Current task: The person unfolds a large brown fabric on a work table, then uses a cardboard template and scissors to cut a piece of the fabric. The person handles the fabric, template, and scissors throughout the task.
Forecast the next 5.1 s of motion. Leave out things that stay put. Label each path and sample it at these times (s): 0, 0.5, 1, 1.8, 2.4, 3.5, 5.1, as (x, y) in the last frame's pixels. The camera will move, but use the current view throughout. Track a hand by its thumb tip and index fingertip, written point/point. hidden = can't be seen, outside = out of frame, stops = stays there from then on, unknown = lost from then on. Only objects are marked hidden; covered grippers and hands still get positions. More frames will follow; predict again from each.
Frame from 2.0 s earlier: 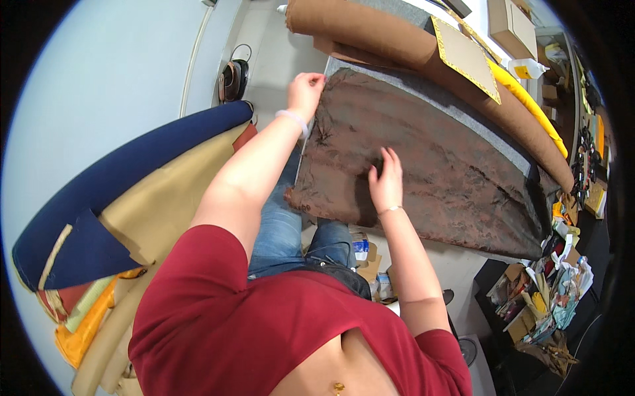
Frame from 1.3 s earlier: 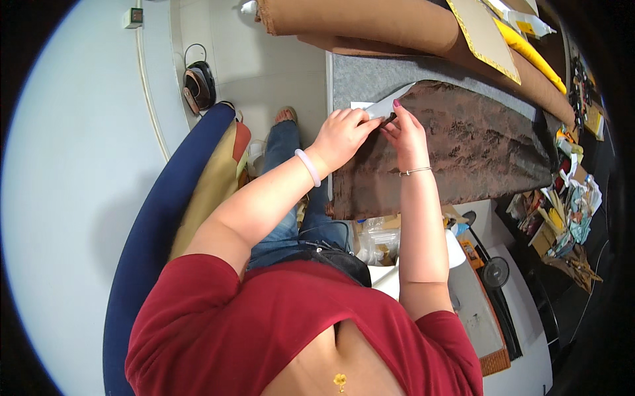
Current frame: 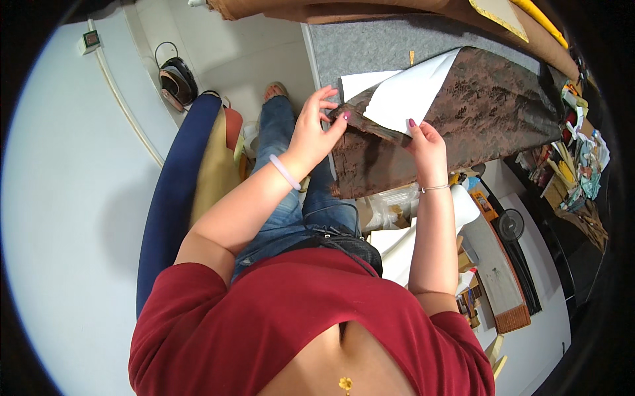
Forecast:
dark brown patterned fabric: (466, 117) (471, 118) (439, 106) (439, 102) (456, 116) (478, 108) (478, 108)
left hand: (345, 116)/(334, 89) (347, 96)/(347, 91) (335, 87)/(336, 85) (327, 45)/(321, 38) (345, 51)/(358, 44) (337, 73)/(367, 63) unknown
right hand: (410, 121)/(404, 123) (412, 136)/(404, 135) (410, 95)/(387, 84) (344, 73)/(352, 48) (325, 77)/(330, 52) (386, 49)/(407, 38) unknown

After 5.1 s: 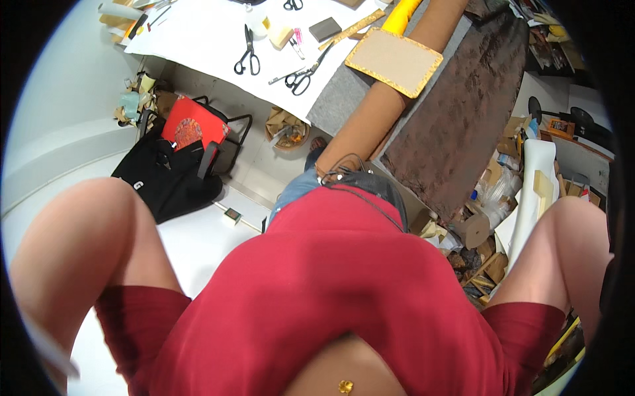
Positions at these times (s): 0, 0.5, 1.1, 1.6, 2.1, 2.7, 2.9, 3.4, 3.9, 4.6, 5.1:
gold-edged cardboard panel: (394, 62) (394, 62) (394, 62) (388, 61) (428, 44) (432, 22) stops
gold patterned strip: (352, 29) (352, 29) (352, 29) (369, 23) (375, 26) (363, 43) stops
small grey cardboard sheet: outside outside outside outside outside outside outside outside outside (354, 5) (410, 32)
shallow cardboard box lid: outside outside outside outside outside outside outside outside (336, 3) outside outside
deep cardboard box base: outside outside outside outside outside outside outside (333, 4) (336, 10) (333, 1) (333, 1)

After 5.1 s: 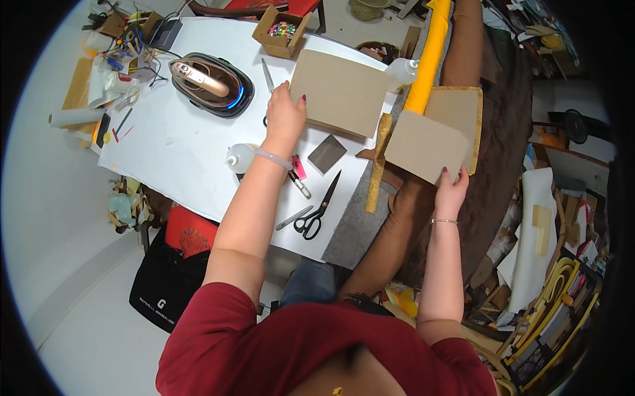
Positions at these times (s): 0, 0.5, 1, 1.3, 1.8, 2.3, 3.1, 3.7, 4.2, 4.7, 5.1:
small grey cardboard sheet: (427, 148) (389, 136) stops
large grey cardboard sheet: (340, 92) (349, 91) (350, 95) (355, 105) (364, 233) (349, 231) (322, 98) stops
shallow cardboard box lid: (335, 127) (340, 97) (342, 101) (343, 110) (351, 230) (340, 234) (335, 232) (395, 258) (454, 286) (459, 244) (439, 238)
deep cardboard box base: (335, 134) (339, 132) (336, 132) (335, 143) (342, 212) (345, 261) (340, 262) (319, 228) (319, 228) (319, 228) (323, 225)
left hand: (301, 99)/(287, 83) (310, 104)/(299, 87) (302, 97)/(294, 93) (312, 109)/(300, 95) (316, 254)/(306, 236) (300, 248)/(294, 237) (304, 246)/(291, 229) (343, 284)/(340, 260) (357, 272)/(360, 268) (252, 256)/(247, 248) (303, 239)/(277, 222)
right hand: (449, 163)/(461, 159) (374, 111)/(377, 113) (383, 118)/(380, 117) (394, 141)/(386, 138) (398, 244)/(391, 240) (382, 236)/(379, 232) (379, 156)/(385, 148) (427, 242)/(419, 233) (441, 268)/(424, 268) (452, 255)/(443, 249) (446, 255)/(445, 257)

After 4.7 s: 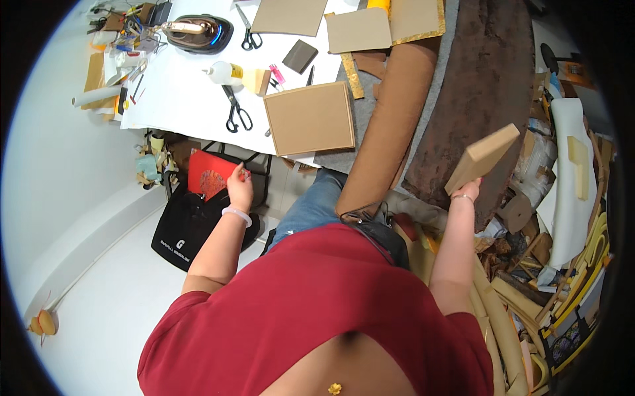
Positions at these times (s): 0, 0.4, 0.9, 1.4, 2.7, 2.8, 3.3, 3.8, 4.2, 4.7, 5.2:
shallow cardboard box lid: (482, 158) (456, 150) stops
brown cardboard sheet: (310, 119) (310, 119) (314, 122) (323, 120) hidden hidden (314, 86) stops
inner box tray with yellow cutouts: hidden hidden hidden hidden hidden hidden hidden (319, 140) (341, 125) (390, 159) (384, 153)
deep cardboard box base: (311, 128) (311, 127) (314, 129) (324, 128) (331, 137) (332, 137) (325, 130) (324, 172) (342, 168) (352, 138) (365, 182)
left hand: (249, 172)/(244, 164) (288, 140)/(261, 126) (286, 140)/(274, 124) (289, 135)/(278, 118) (291, 146)/(278, 114) (293, 149)/(277, 116) (288, 151)/(273, 121) (267, 151)/(275, 149) (296, 140)/(295, 121) (352, 161)/(345, 135) (349, 143)/(336, 137)
right hand: (477, 175)/(467, 170) (469, 172)/(469, 177) (347, 125)/(355, 110) (359, 121)/(366, 111) (359, 156)/(374, 139) (362, 155)/(377, 139) (353, 134)/(370, 121) (368, 152)/(374, 158) (386, 165)/(396, 157) (414, 187)/(421, 198) (413, 176)/(418, 188)

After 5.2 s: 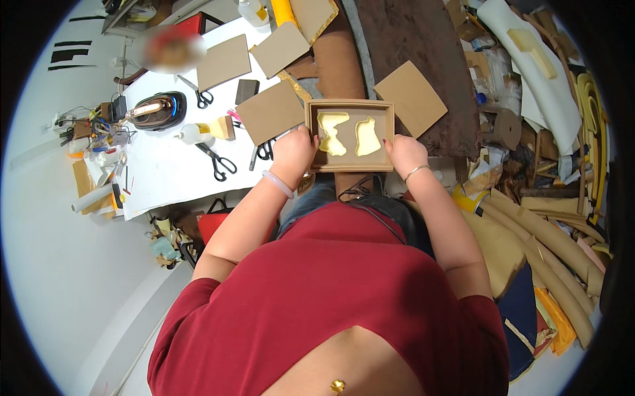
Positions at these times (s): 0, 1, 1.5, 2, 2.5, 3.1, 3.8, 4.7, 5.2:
brown cardboard sheet: (270, 112) (270, 112) (270, 112) (270, 112) (271, 112) (225, 85) (221, 63) (221, 63) hidden
inner box tray with yellow cutouts: (350, 134) (357, 137) (362, 137) (372, 134) (365, 135) (365, 137) (362, 135) (312, 71) (214, 58)
deep cardboard box base: (350, 167) (355, 170) (321, 140) (334, 138) (328, 142) (330, 148) (328, 151) (338, 154) (261, 180)
left hand: (317, 140)/(304, 141) (311, 132)/(305, 131) (318, 126)/(316, 118) (330, 126)/(326, 113) (291, 124)/(284, 121) (198, 104)/(203, 103) (312, 133)/(308, 117) (301, 142)/(297, 127) (237, 203)/(239, 191)
right hand: (386, 140)/(396, 148) (393, 148)/(404, 157) (402, 146)/(410, 143) (417, 145)/(425, 132) (413, 145)/(422, 131) (416, 150)/(423, 136) (415, 153)/(422, 138) (398, 86)/(406, 68) (253, 38)/(259, 26)

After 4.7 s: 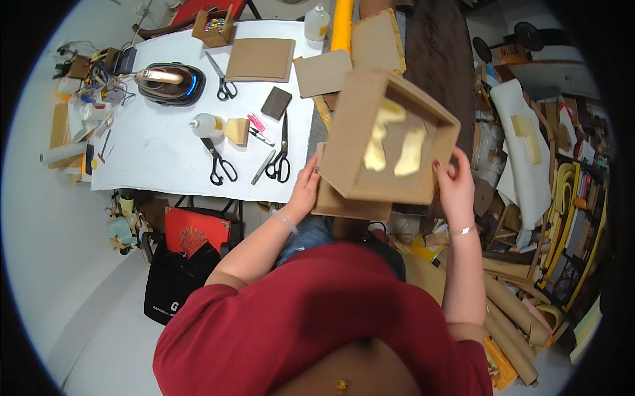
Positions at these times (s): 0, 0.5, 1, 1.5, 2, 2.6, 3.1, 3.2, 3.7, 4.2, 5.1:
shallow cardboard box lid: (420, 158) (420, 158) (420, 158) (420, 158) (420, 158) (420, 158) (420, 158) (418, 162) (411, 159) (415, 159) (450, 171)
inner box tray with yellow cutouts: (395, 137) (264, 54) (264, 55) (272, 59) stops
deep cardboard box base: (349, 196) (273, 203) (274, 207) (323, 213) (408, 241) (308, 183) (298, 138) (298, 134) (314, 139) stops
left hand: (316, 173)/(315, 157) (236, 216)/(237, 202) (237, 225)/(239, 210) (271, 226)/(279, 214) (374, 244)/(370, 227) (297, 213)/(284, 204) (290, 164)/(292, 161) (293, 161)/(294, 160) (395, 198)/(389, 189) (407, 191)/(392, 181) (341, 194)/(339, 188)
right hand: (434, 163)/(443, 149) (307, 51)/(316, 40) (302, 52)/(310, 44) (377, 188)/(369, 181) (443, 249)/(432, 237) (431, 220)/(425, 216) (435, 188)/(434, 185) (430, 179)/(434, 174) (420, 155)/(424, 149) (422, 147)/(418, 148) (453, 161)/(457, 164)

